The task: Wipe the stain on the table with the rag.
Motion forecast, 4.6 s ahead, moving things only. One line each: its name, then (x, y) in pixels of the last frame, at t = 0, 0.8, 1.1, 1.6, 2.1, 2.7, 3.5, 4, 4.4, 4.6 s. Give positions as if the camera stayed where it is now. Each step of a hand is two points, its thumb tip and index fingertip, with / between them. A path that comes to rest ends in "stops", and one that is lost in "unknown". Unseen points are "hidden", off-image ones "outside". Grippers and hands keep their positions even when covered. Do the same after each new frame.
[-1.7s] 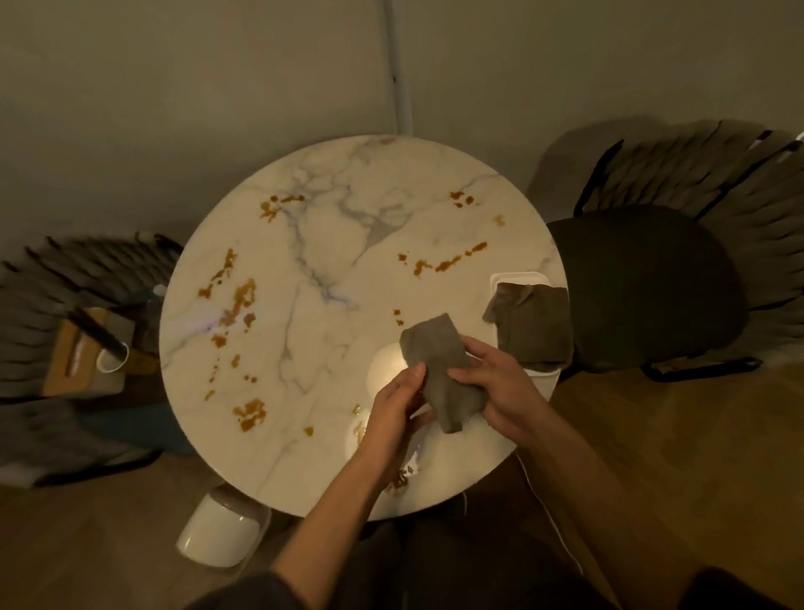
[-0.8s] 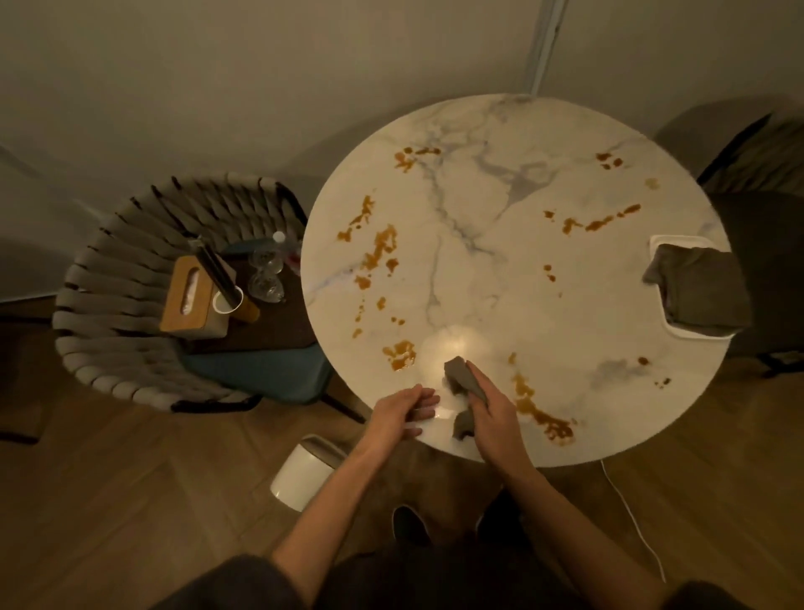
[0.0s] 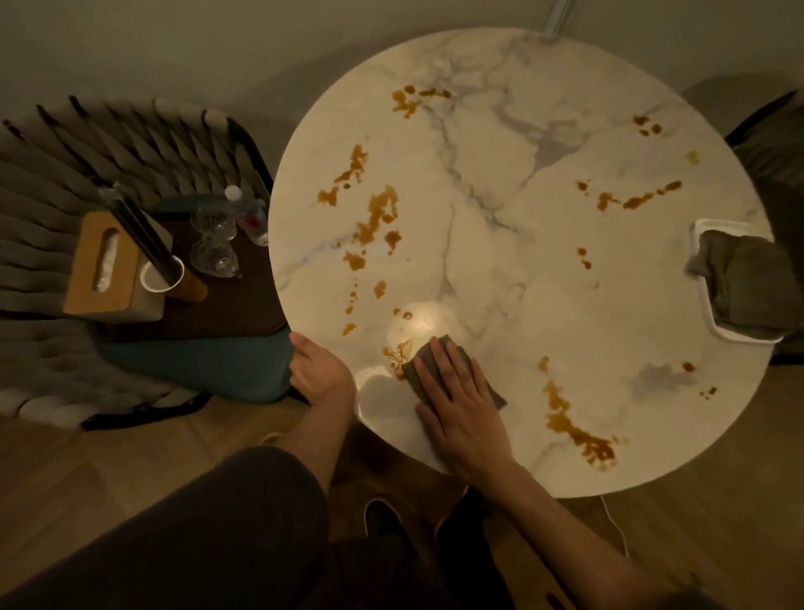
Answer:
folded gray rag: (452, 381) (439, 353) (457, 346) (435, 360) (431, 375) (464, 345) (438, 347) (397, 388) (424, 333) (430, 289)
left hand: (287, 334)/(303, 346) (290, 335)/(307, 345) (292, 331)/(306, 339) (304, 322)/(305, 335) (301, 321)/(309, 336) (297, 327)/(308, 344) (283, 286)/(283, 298) (282, 285)/(285, 291) stops
right hand: (422, 398)/(423, 353) (413, 363)/(409, 322) (430, 346)/(430, 309) (405, 366)/(404, 328) (402, 385)/(394, 348) (435, 356)/(430, 318) (411, 354)/(409, 314) (370, 410)/(356, 366) (398, 343)/(393, 304) (404, 289)/(406, 254)

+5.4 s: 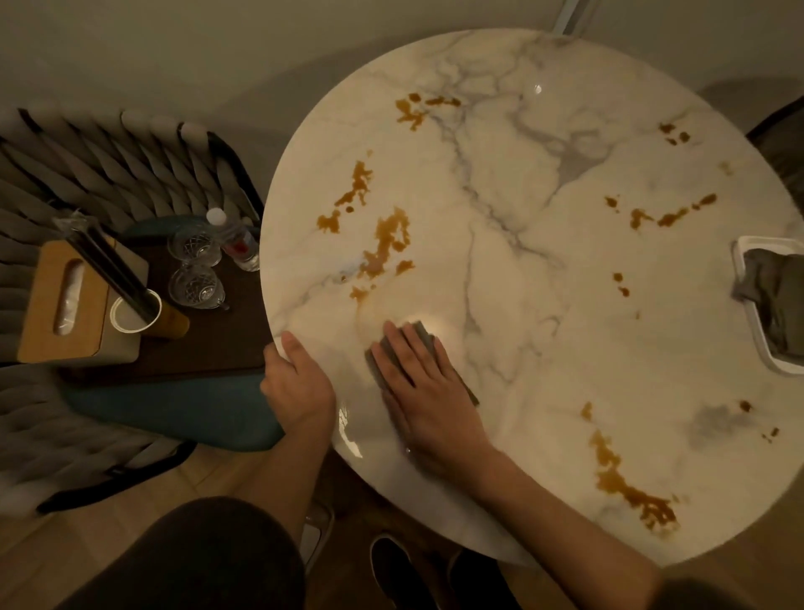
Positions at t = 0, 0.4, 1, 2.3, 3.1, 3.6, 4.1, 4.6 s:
folded gray rag: (421, 374) (373, 357) (414, 291) (424, 326) (431, 233) (373, 293) (367, 309) (371, 279)
left hand: (280, 333)/(286, 336) (280, 333)/(285, 334) (279, 333)/(285, 336) (267, 307)/(266, 318) (262, 218)/(272, 236) (260, 218)/(273, 237) (258, 220)/(277, 241) (267, 185)/(278, 207)
right hand: (387, 388)/(379, 344) (343, 376)/(335, 329) (386, 294)/(386, 256) (406, 344)/(378, 307) (399, 236)/(404, 197) (381, 270)/(376, 231) (338, 331)/(316, 290) (344, 302)/(320, 258)

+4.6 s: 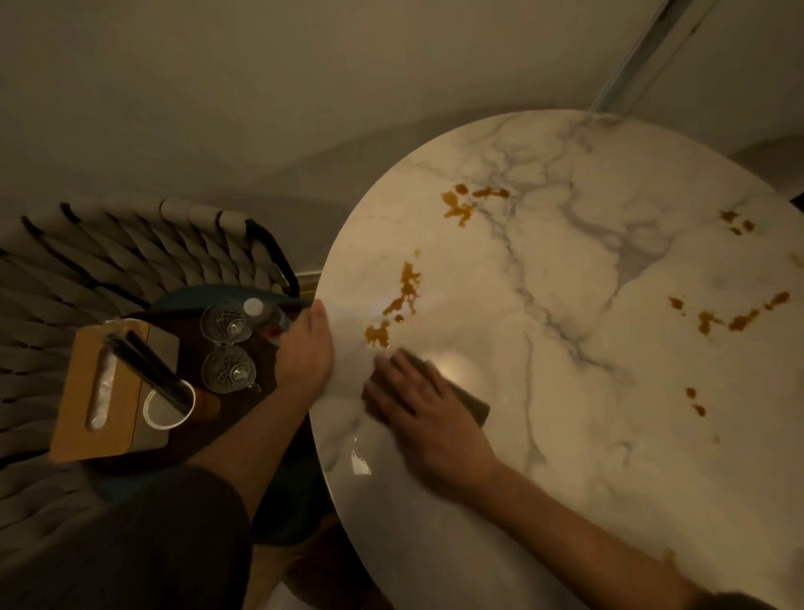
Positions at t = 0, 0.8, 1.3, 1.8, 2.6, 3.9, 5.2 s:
folded gray rag: (423, 399) (458, 316) (481, 342) (422, 324) (518, 278) (460, 231) (414, 244)
left hand: (314, 299)/(321, 310) (314, 292)/(321, 302) (314, 291)/(326, 306) (316, 291)/(327, 303) (315, 294)/(332, 310) (314, 293)/(323, 291) (317, 295)/(328, 299)
right hand: (395, 424)/(369, 377) (436, 330)/(410, 300) (453, 349)/(436, 313) (398, 340)/(373, 304) (495, 278)/(479, 248) (439, 239)/(420, 213) (390, 252)/(372, 218)

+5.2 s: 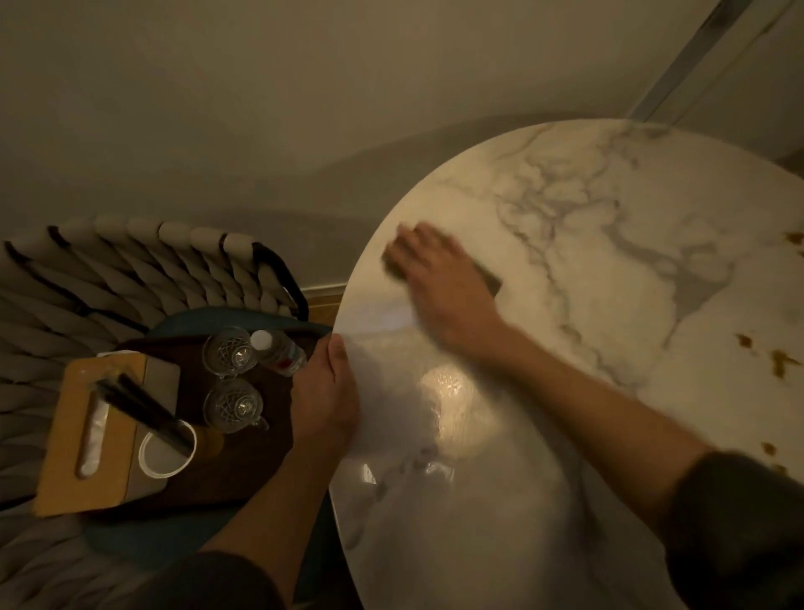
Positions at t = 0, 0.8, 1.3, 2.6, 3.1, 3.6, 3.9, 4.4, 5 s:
folded gray rag: (441, 273) (501, 433) outside outside outside outside outside outside outside
left hand: (332, 335)/(343, 335) (369, 416)/(332, 372) outside/(438, 581) outside/(423, 563) (459, 605)/(413, 559) outside/(601, 579) outside/(600, 562) outside/(594, 557) outside/(596, 557)
right hand: (414, 283)/(392, 244) (470, 442)/(446, 393) outside outside outside outside outside outside outside/(767, 582)

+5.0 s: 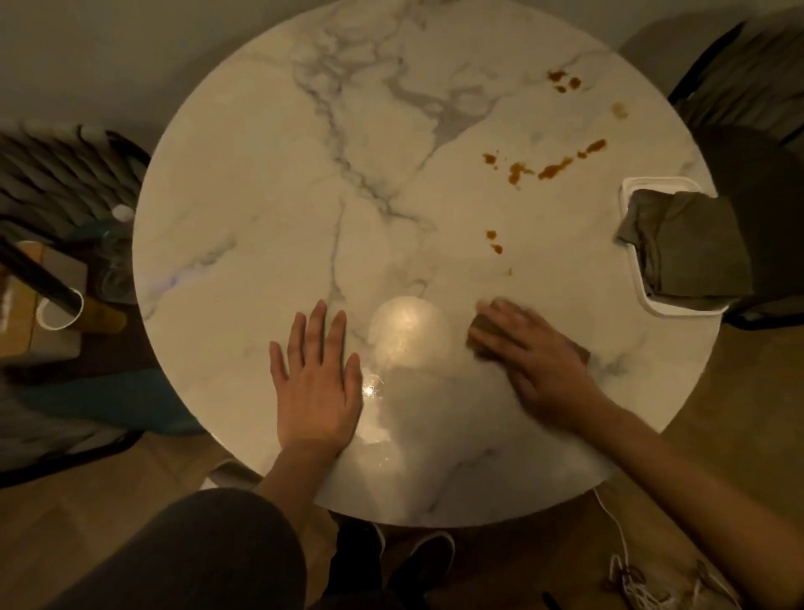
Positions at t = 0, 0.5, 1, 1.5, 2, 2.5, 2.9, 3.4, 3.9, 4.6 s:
folded gray rag: (526, 348) (453, 365) (487, 329) (428, 371) (460, 177) (477, 262) (483, 201) (522, 168) (409, 220) (404, 238)
left hand: (349, 355)/(334, 312) (350, 354)/(335, 313) (350, 355)/(335, 313) (347, 350)/(336, 311) (343, 188)/(345, 167) (346, 191)/(347, 166) (346, 192)/(348, 166) (343, 189)/(347, 167) (345, 187)/(348, 163) (380, 203)/(395, 199)
right hand: (504, 357)/(474, 326) (429, 390)/(397, 350) (459, 338)/(446, 293) (413, 395)/(372, 368) (440, 179)/(425, 153) (456, 272)/(438, 237) (465, 201)/(460, 164) (502, 163)/(503, 130) (404, 213)/(406, 183) (449, 210)/(425, 198)

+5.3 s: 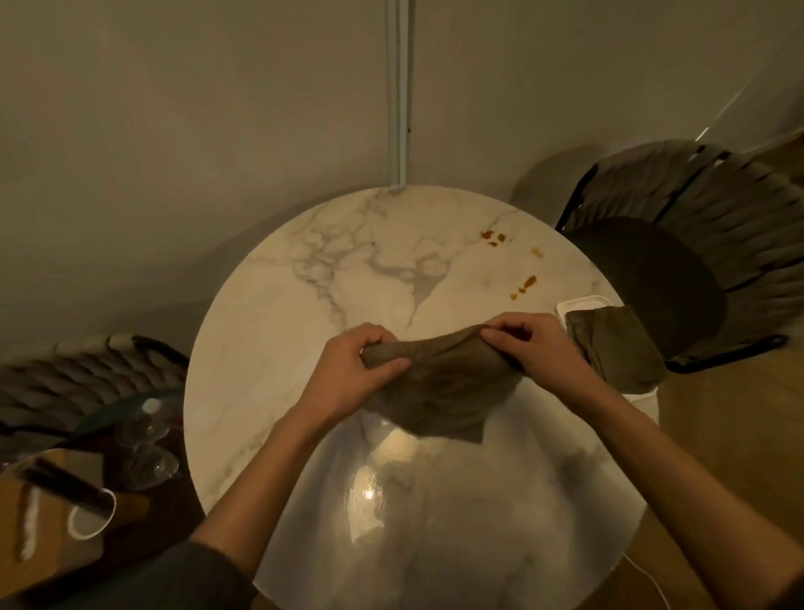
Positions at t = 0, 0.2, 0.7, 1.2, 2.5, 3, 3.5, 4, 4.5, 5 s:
folded gray rag: (442, 381) (443, 341) (431, 414) (434, 410) (449, 427) (455, 426) (456, 374) (445, 382) (519, 280) (513, 241)
left hand: (406, 361)/(401, 356) (396, 351)/(401, 337) (382, 442)/(390, 432) (377, 396)/(381, 386) (391, 420)/(389, 426) (446, 406)/(449, 417) (419, 402)/(416, 397) (397, 325)/(399, 312) (442, 290)/(437, 274) (442, 289)/(429, 270)
right hand: (485, 330)/(474, 335) (488, 345)/(479, 338) (476, 438)/(469, 429) (483, 398)/(477, 383) (508, 431)/(515, 432) (464, 416)/(458, 413) (440, 415)/(434, 413) (413, 406)/(405, 371) (491, 271)/(510, 248) (486, 234)/(501, 213)

